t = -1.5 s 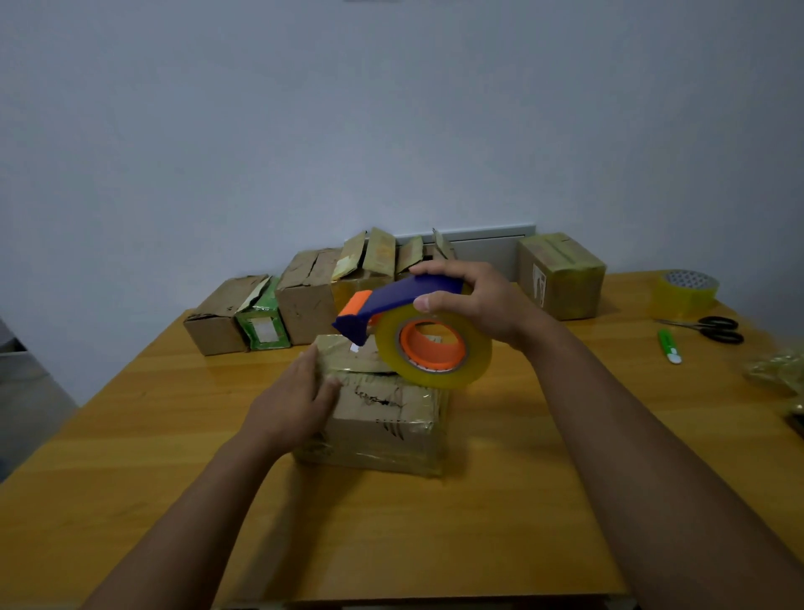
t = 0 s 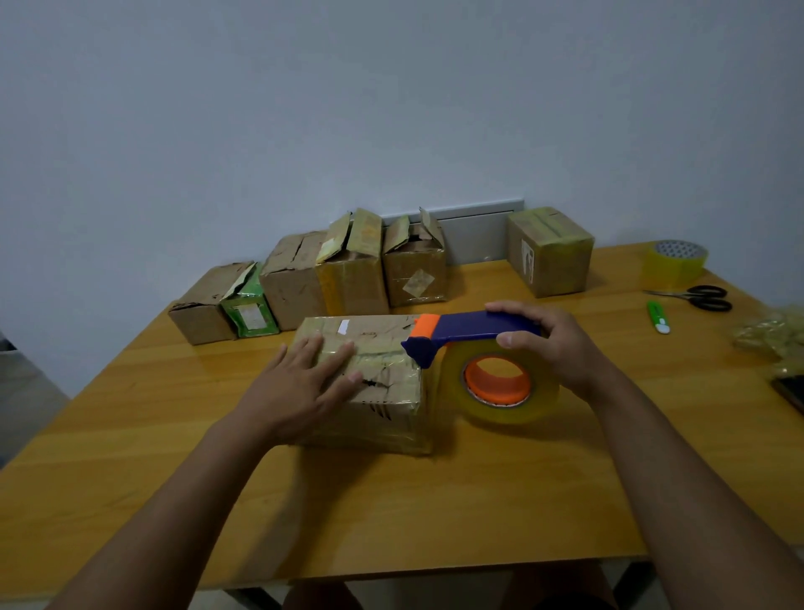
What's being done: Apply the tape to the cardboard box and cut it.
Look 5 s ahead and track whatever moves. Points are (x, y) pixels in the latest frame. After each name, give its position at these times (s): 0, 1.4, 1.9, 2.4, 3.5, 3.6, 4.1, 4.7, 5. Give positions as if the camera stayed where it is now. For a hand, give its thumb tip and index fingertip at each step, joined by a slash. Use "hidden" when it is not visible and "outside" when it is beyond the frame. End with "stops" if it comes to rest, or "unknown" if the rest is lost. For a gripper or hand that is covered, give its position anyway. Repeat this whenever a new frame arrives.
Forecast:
blue and orange tape dispenser with tape roll: (490, 362) (533, 381) (537, 391) (532, 395) (511, 378) (502, 378) stops
taped cardboard box with small white sticker: (364, 381) (354, 376) (358, 375) (358, 376) (351, 384) (352, 383) (381, 374) (376, 360) (374, 359)
left hand: (353, 377)/(349, 334) (429, 393)/(423, 334) (434, 388)/(440, 342) (432, 389)/(445, 353) (419, 391)/(396, 352) (406, 390)/(397, 356) (403, 407)/(403, 358) (391, 394)/(381, 337) (370, 389)/(367, 365)
right hand: (501, 340)/(482, 307) (551, 375)/(527, 326) (539, 379)/(518, 335) (514, 375)/(501, 340) (509, 347)/(518, 316) (500, 350)/(512, 318) (503, 353)/(524, 320) (506, 360)/(532, 324) (505, 373)/(530, 329)

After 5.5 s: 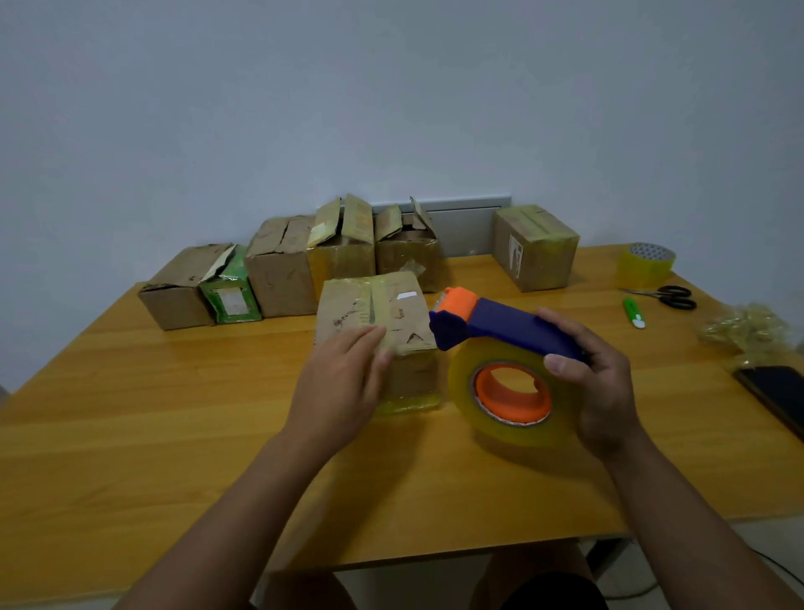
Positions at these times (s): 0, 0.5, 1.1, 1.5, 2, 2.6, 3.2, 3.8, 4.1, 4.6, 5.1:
blue and orange tape dispenser with tape roll: (510, 369) (477, 371) (485, 350) (510, 352) (493, 343) (499, 331) (492, 342) (471, 354) (470, 357) (471, 361) (527, 375)
left hand: (385, 349)/(384, 333) (392, 333)/(410, 342) (331, 309)/(339, 330) (315, 313)/(324, 333) (307, 317)/(318, 330) (310, 331)/(307, 342) (310, 350)/(305, 369) (349, 369)/(353, 341) (370, 387)/(365, 339) (391, 370)/(381, 342) (385, 377)/(385, 339)
right hand: (551, 362)/(537, 312) (519, 364)/(498, 310) (509, 342)/(485, 288) (526, 339)/(503, 292) (511, 319)/(485, 285) (509, 303)/(480, 275) (503, 315)/(474, 286) (482, 334)/(455, 295) (482, 336)/(457, 298) (481, 344)/(461, 303) (543, 363)/(517, 320)

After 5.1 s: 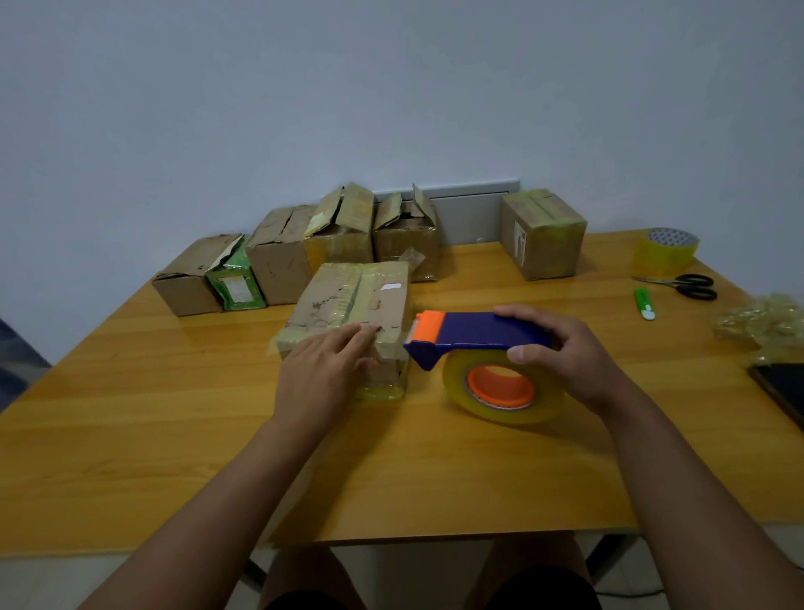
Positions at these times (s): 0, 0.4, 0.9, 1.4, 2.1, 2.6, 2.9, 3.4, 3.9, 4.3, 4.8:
blue and orange tape dispenser with tape roll: (496, 366) (498, 369) (492, 355) (499, 359) (490, 358) (521, 348) (479, 354) (470, 346) stops
left hand: (368, 365)/(368, 328) (397, 368)/(394, 325) (390, 364)/(390, 330) (387, 361)/(391, 329) (388, 365)/(391, 330) (383, 362)/(390, 330) (391, 357)/(385, 327) (390, 364)/(407, 316) (385, 326)/(383, 331) (392, 338)/(379, 338) (397, 344)/(376, 339)
right hand: (511, 355)/(491, 310) (504, 355)/(486, 313) (477, 325)/(461, 302) (483, 327)/(469, 301) (466, 321)/(454, 301) (503, 315)/(498, 284) (475, 328)/(488, 295) (470, 330)/(494, 298) (472, 333)/(498, 300) stops

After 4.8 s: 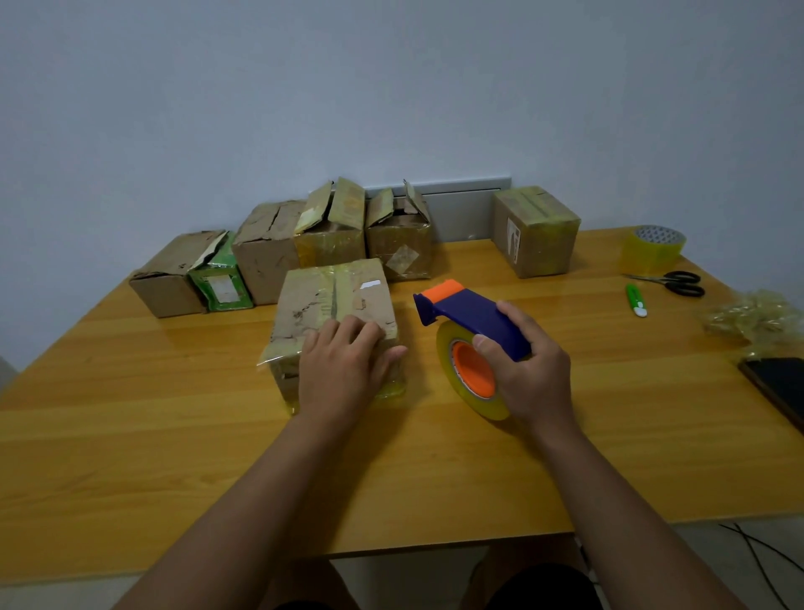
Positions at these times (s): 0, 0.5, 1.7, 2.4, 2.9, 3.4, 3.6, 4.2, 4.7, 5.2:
blue and orange tape dispenser with tape roll: (475, 347) (474, 347) (473, 346) (439, 344) stops
taped cardboard box with small white sticker: (334, 331) (337, 331) (327, 335) (325, 338) (307, 337) (265, 352) (254, 358) (244, 365) (245, 376) (276, 369)
left hand: (398, 345)/(375, 340) (353, 331)/(345, 323) (329, 361)/(316, 341) (306, 369)/(303, 347) (308, 359)/(306, 353) (307, 382)/(308, 349) (321, 381)/(312, 357) (321, 357)/(321, 344) (346, 354)/(326, 333) (302, 378)/(258, 347)
right hand: (479, 334)/(504, 299) (479, 334)/(505, 298) (478, 334)/(506, 298) (443, 335)/(475, 300) (440, 336)/(471, 299) (443, 334)/(473, 298) (443, 334)/(473, 298) (446, 335)/(476, 298) stops

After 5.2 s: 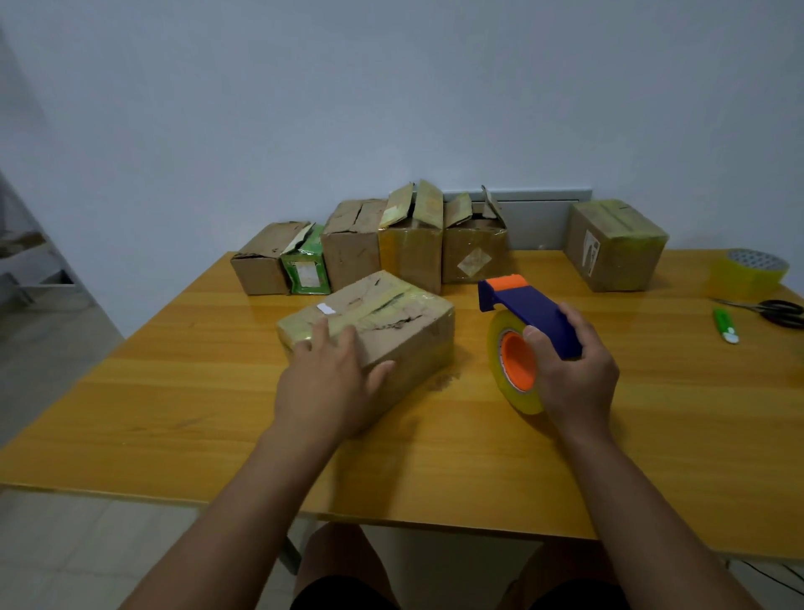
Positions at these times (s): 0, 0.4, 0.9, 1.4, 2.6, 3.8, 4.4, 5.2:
blue and orange tape dispenser with tape roll: (521, 341) (549, 341) (557, 346) (554, 347) (542, 362) (558, 342) (522, 331) (544, 318)
taped cardboard box with small white sticker: (369, 346) (435, 345) (461, 335) (456, 338) (461, 305) stops
left hand: (391, 358)/(350, 326) (425, 360)/(412, 341) (418, 348)/(427, 333) (415, 352)/(425, 328) (444, 316)/(452, 324) (425, 287)/(429, 301) (397, 283)/(400, 299) (375, 292)/(375, 311)
right hand: (534, 329)/(563, 300) (567, 329)/(596, 299) (575, 337)/(606, 308) (570, 340)/(601, 309) (582, 360)/(563, 304) (584, 338)/(563, 288) (546, 322)/(526, 278) (546, 298)/(524, 261)

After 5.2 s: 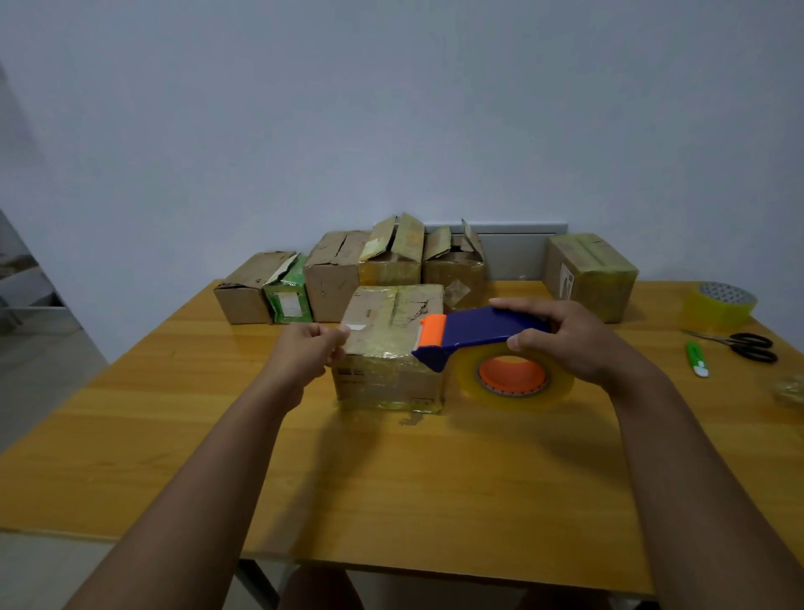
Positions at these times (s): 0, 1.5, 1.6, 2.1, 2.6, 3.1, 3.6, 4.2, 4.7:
blue and orange tape dispenser with tape roll: (506, 357) (487, 351) (487, 352) (489, 356) (478, 364) (525, 368) (528, 382) (536, 386) (527, 388)
taped cardboard box with small white sticker: (391, 348) (391, 348) (391, 348) (381, 344) (387, 340) (435, 343) (460, 345) (457, 351) (451, 357)
left hand: (347, 328)/(347, 346) (330, 349)/(329, 366) (332, 349)/(329, 366) (391, 383)/(385, 348) (408, 386)/(391, 346) (413, 376)/(392, 356) (438, 390)/(416, 351) (430, 389)/(424, 357) (426, 383)/(432, 350)
right hand: (507, 338)/(488, 300) (479, 321)/(457, 300) (479, 322)/(457, 301) (483, 328)/(462, 302) (476, 335)/(459, 307) (527, 349)/(503, 321) (531, 367)/(511, 335) (539, 373)/(515, 338) (520, 352)/(503, 335)

